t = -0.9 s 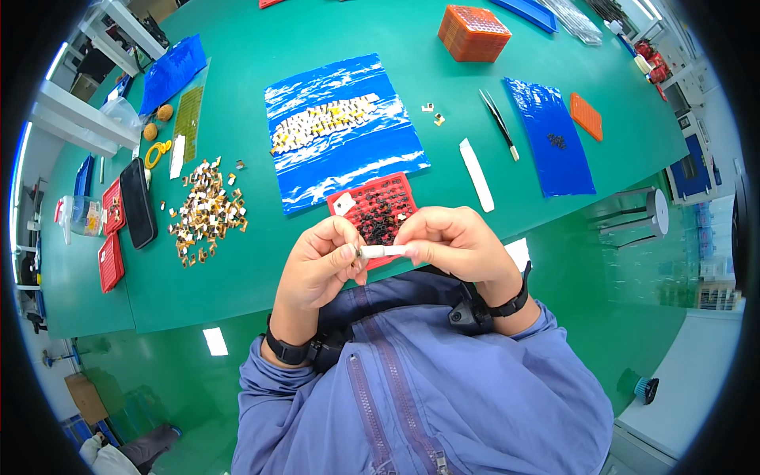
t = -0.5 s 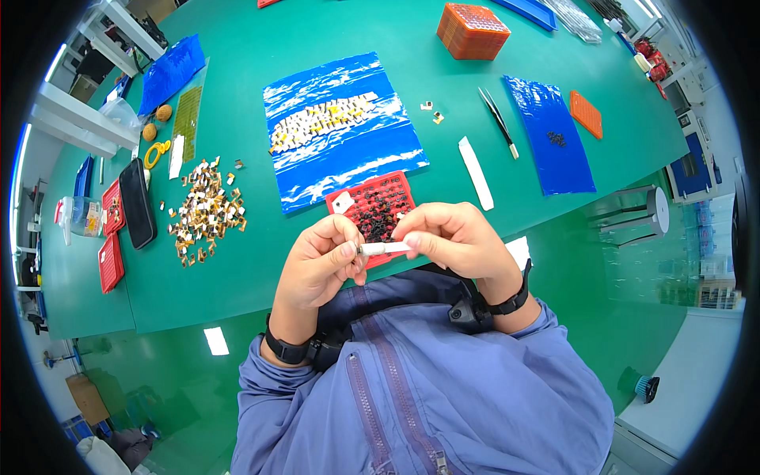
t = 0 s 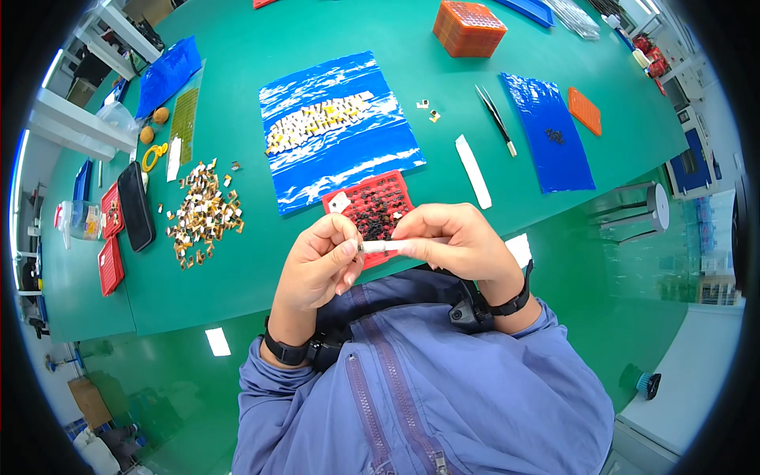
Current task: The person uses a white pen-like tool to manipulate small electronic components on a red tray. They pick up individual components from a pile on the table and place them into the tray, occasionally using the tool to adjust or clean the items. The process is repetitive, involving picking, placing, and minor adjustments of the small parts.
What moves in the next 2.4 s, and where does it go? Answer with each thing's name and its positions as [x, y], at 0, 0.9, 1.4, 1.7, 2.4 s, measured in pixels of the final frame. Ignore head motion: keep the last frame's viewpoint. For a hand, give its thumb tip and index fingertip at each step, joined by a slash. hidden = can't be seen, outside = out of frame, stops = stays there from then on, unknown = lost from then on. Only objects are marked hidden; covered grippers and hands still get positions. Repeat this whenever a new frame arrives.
white pen-like tool: [385, 246] [423, 201] [425, 204] [428, 210] [428, 211]
small gold and black electronic component: [360, 247] [363, 250] [368, 270] [368, 257] [343, 105]
left hand: [353, 238]/[353, 242] [356, 251]/[346, 240] [357, 275]/[359, 275] [354, 266]/[362, 260] [356, 111]/[349, 107]
right hand: [404, 247]/[402, 240] [436, 208]/[432, 204] [439, 211]/[435, 207] [441, 214]/[438, 211] [445, 216]/[441, 214]

